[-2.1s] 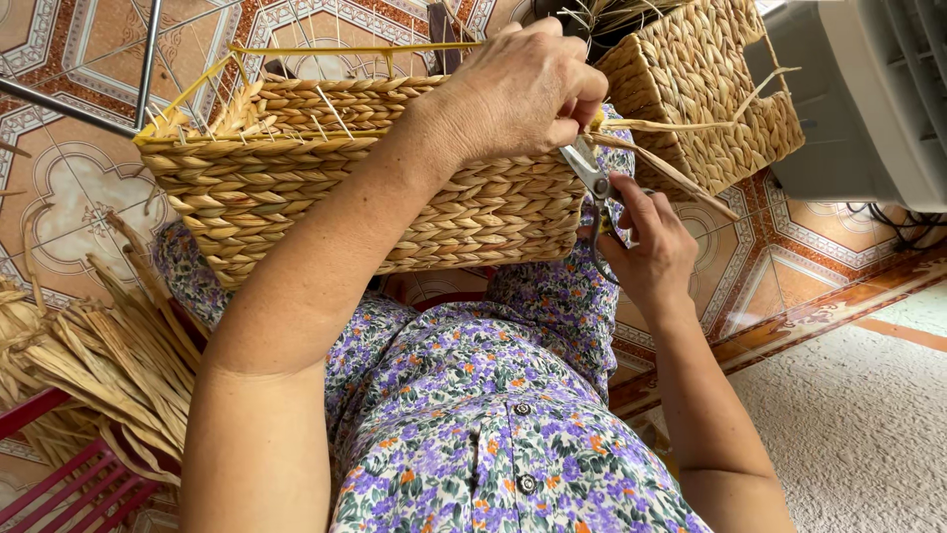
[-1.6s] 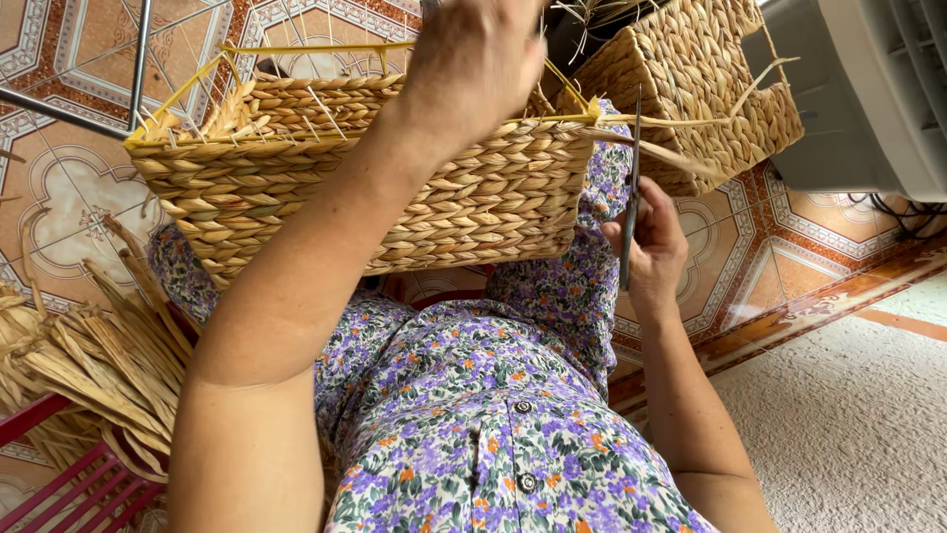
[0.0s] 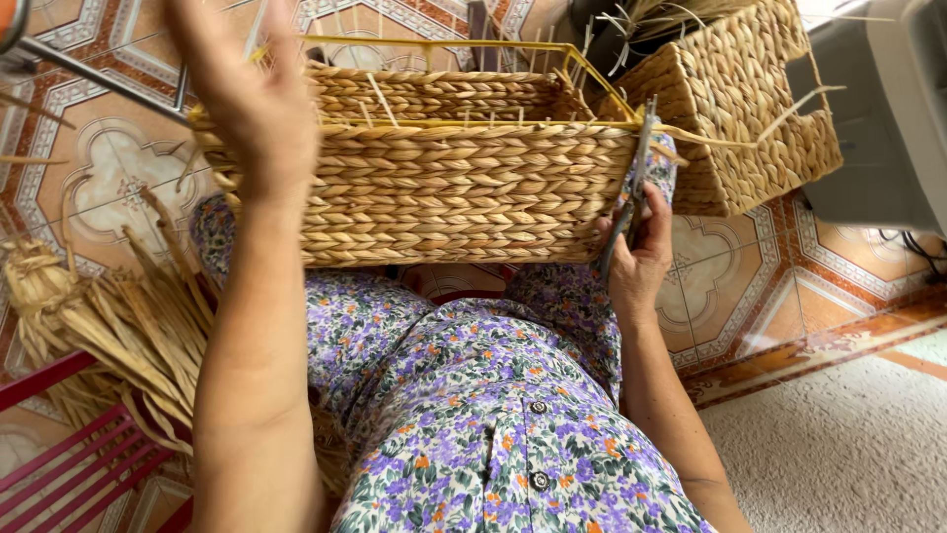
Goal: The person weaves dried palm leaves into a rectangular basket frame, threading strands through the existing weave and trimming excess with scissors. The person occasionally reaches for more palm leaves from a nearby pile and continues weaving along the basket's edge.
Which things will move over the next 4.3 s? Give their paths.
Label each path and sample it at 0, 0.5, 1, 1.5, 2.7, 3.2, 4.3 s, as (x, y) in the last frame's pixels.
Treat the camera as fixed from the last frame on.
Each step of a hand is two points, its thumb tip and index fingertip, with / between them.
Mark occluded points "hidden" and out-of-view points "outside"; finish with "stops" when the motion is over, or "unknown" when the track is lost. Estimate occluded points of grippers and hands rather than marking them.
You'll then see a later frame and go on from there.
woven basket with yellow wire frame: (436, 166) (429, 180) (408, 171) (400, 171) (390, 175) (381, 176) (414, 164)
large metal scissors: (633, 192) (632, 182) (667, 204) (502, 122) (431, 113) (347, 119) (614, 100)
left hand: (296, 16)/outside (248, 224)/(241, 193) (269, 163)/(230, 139) (380, 56)/(385, 54) (143, 94)/(148, 100) (210, 159)/(197, 158) (215, 158)/(198, 141)
right hand: (602, 216)/(642, 179) (605, 199)/(633, 156) (632, 201)/(660, 146) (526, 171)/(512, 99) (452, 174)/(438, 94) (365, 171)/(351, 100) (638, 149)/(632, 80)

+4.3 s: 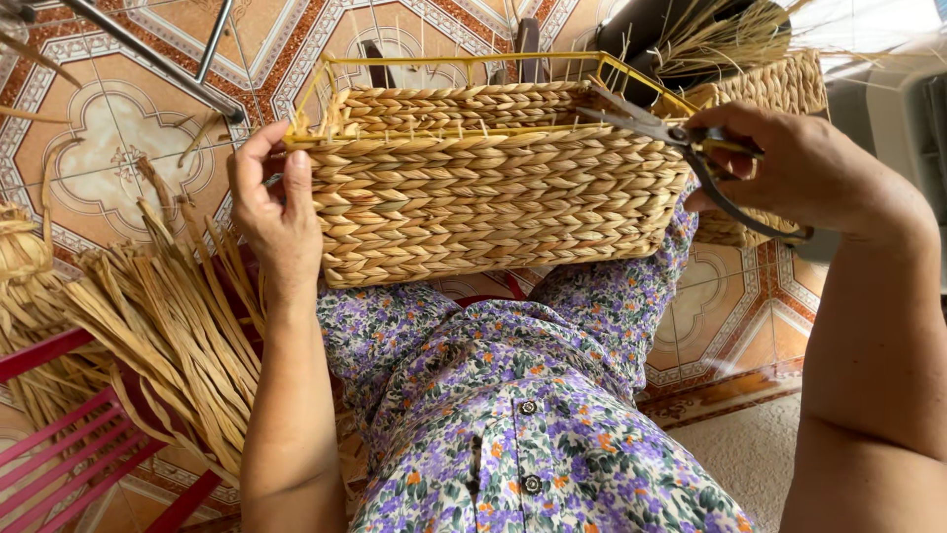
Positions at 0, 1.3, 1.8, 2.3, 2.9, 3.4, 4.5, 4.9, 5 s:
large metal scissors: (684, 141) (417, 209) (464, 213) (453, 201) (569, 212) (566, 210) (820, 245) (775, 225) (771, 219)
left hand: (299, 151)/(283, 131) (364, 164)/(339, 154) (356, 158)/(358, 133) (363, 167)/(345, 133) (522, 145)/(521, 125) (537, 156)/(501, 171) (546, 154)/(558, 143) (630, 136)/(650, 106) (640, 143)/(662, 113)
right hand: (703, 188)/(703, 124) (460, 236)/(420, 181) (491, 250)/(466, 188) (506, 208)/(459, 169) (584, 239)/(577, 182) (587, 253)/(580, 184) (807, 209)/(847, 204) (751, 239)/(798, 210) (756, 235)/(797, 208)

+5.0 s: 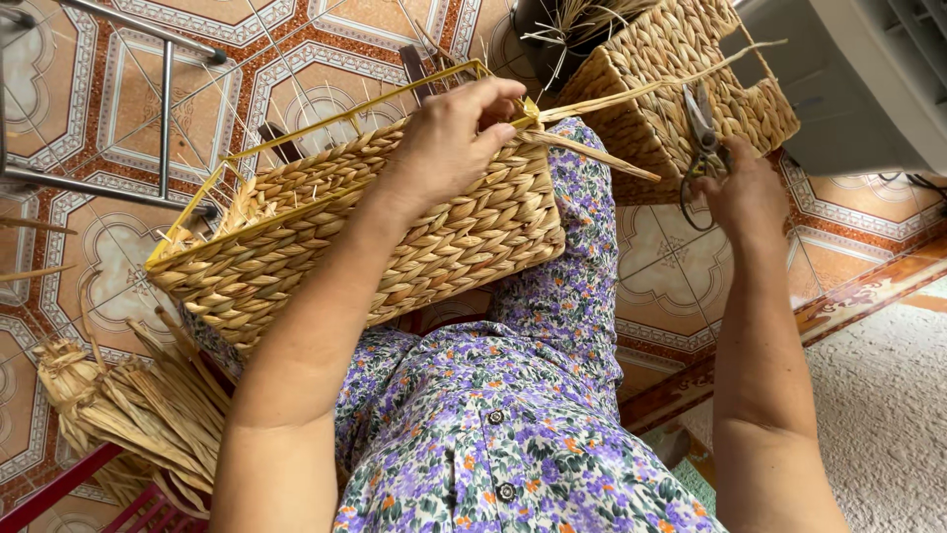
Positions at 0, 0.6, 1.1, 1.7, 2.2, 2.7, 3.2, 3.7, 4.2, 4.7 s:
woven basket with yellow wire frame: (363, 210) (363, 215) (364, 222) (406, 242) (370, 264) (355, 259) (350, 252) (361, 247) (341, 269) (365, 247)
large metal scissors: (706, 148) (664, 147) stops
long dried palm leaf strand: (666, 84) (686, 71) (602, 77) (424, 318) (493, 380) (512, 419) (491, 437) (485, 432) (478, 329) (486, 268)
left hand: (509, 128)/(520, 92) (510, 118)/(526, 76) (519, 73)/(530, 54) (259, 280)/(246, 257) (327, 313)/(305, 308) (309, 351)/(294, 349) (326, 348)/(299, 337) (299, 344)/(278, 334) (335, 340)/(311, 330) (319, 311)/(301, 317)
right hand: (694, 169)/(727, 129) (567, 103)/(571, 99) (608, 134)/(607, 114) (564, 252)/(560, 198) (565, 233)/(554, 222) (347, 327)/(337, 320) (363, 332)/(343, 315) (389, 294)/(401, 280) (395, 343)/(379, 336) (355, 300)/(355, 286)

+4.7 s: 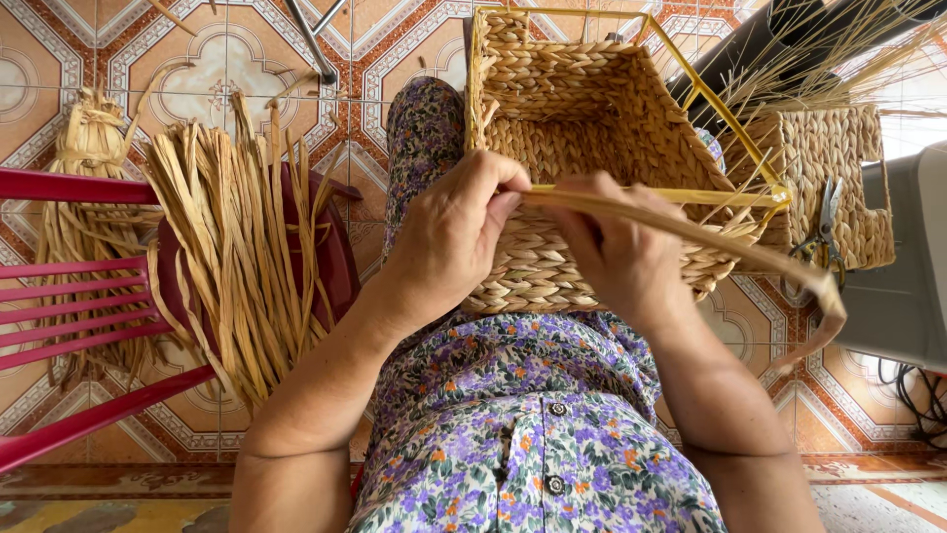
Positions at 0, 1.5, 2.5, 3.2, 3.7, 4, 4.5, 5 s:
woven basket with yellow wire frame: (607, 163) (600, 159) (586, 170) (605, 166) (599, 170) (605, 172) (599, 172) (595, 174)
long dried palm leaf strand: (710, 240) (584, 221) (607, 271) (623, 277) (639, 294) (636, 295) (624, 315) (606, 333)
left hand: (519, 195)/(513, 189) (546, 246)/(544, 224) (531, 240)/(527, 235) (553, 235)/(554, 187) (560, 200)/(576, 206) (561, 203)/(557, 198) (551, 225)/(540, 210) (532, 218)/(535, 205)
right hand: (546, 206)/(557, 194) (607, 209)/(604, 197) (570, 180)/(556, 166) (632, 190)/(626, 186) (640, 215)/(656, 196) (622, 214)/(636, 207) (588, 226)/(607, 198) (551, 229)/(557, 206)

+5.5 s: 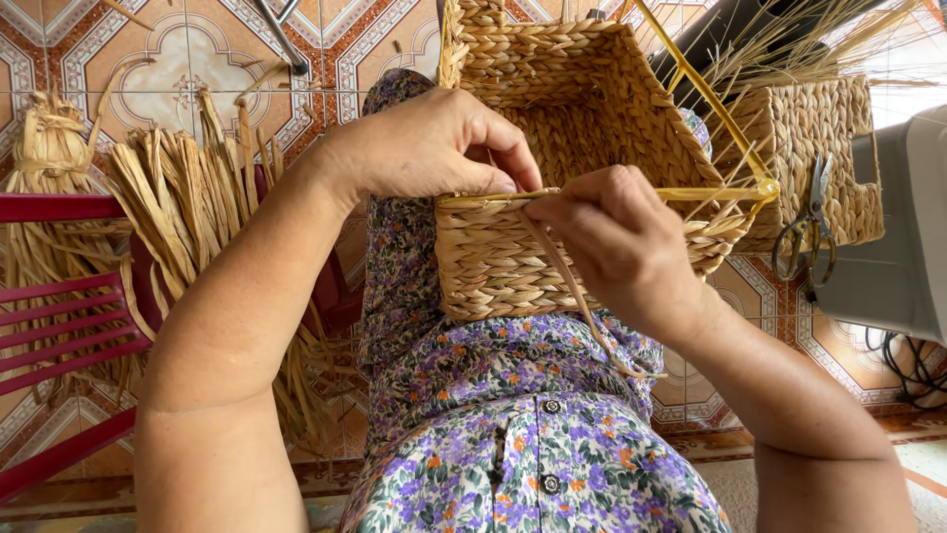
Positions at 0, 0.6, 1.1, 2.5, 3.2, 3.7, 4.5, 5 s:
long dried palm leaf strand: (580, 303) (573, 295) (563, 220) (613, 120) (462, 146) (479, 136) (443, 296) (553, 135)
left hand: (510, 192)/(531, 188) (508, 180)/(502, 173) (522, 182)/(513, 178) (506, 216)/(519, 184) (528, 225)/(533, 205) (533, 214)/(517, 216) (383, 330)/(390, 303) (544, 209)/(525, 186)
right hand: (545, 222)/(541, 198) (563, 210)/(576, 194) (574, 207)/(585, 176) (574, 35)/(572, 42) (536, 181)/(536, 186) (551, 198)/(525, 165) (541, 251)/(530, 181) (573, 192)/(577, 195)

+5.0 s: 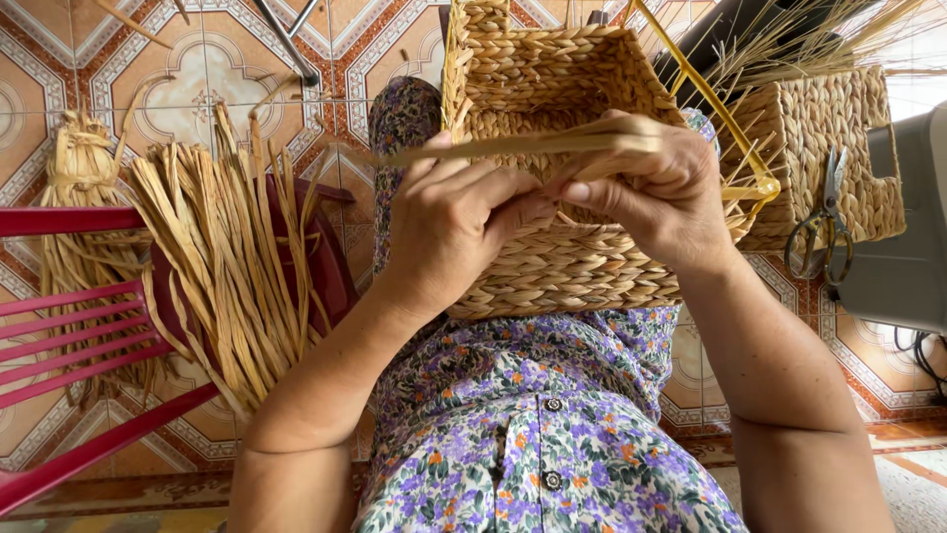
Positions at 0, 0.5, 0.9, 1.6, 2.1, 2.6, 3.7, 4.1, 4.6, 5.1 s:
woven basket with yellow wire frame: (580, 163) (583, 162) (580, 168) (559, 180) (562, 171) (573, 178) (595, 197) (580, 204) (593, 211) (587, 224)
large metal scissors: (829, 215) (829, 215) (829, 215) (829, 215) (829, 215) (829, 215) (829, 215) (829, 215) (829, 215) (828, 243)
long dried palm leaf strand: (547, 144) (629, 87) (638, 98) (576, 117) (565, 152) (571, 141) (568, 162) (569, 109) (574, 89) (514, 122)
left hand: (545, 216)/(526, 194) (566, 194)/(528, 193) (529, 203)/(526, 195) (472, 233)/(481, 213) (480, 231)/(462, 230) (475, 222)/(479, 209) (510, 219)/(497, 188) (537, 214)/(519, 218) (549, 196)/(533, 200) (536, 191)/(525, 150)
right hand: (570, 197)/(574, 201) (572, 156)/(571, 158) (592, 129)/(587, 137) (584, 210)/(584, 174) (507, 279)/(502, 234) (499, 275)/(502, 218) (802, 262)/(801, 242) (728, 251)/(701, 224) (911, 199)/outside (895, 197)/(939, 190)

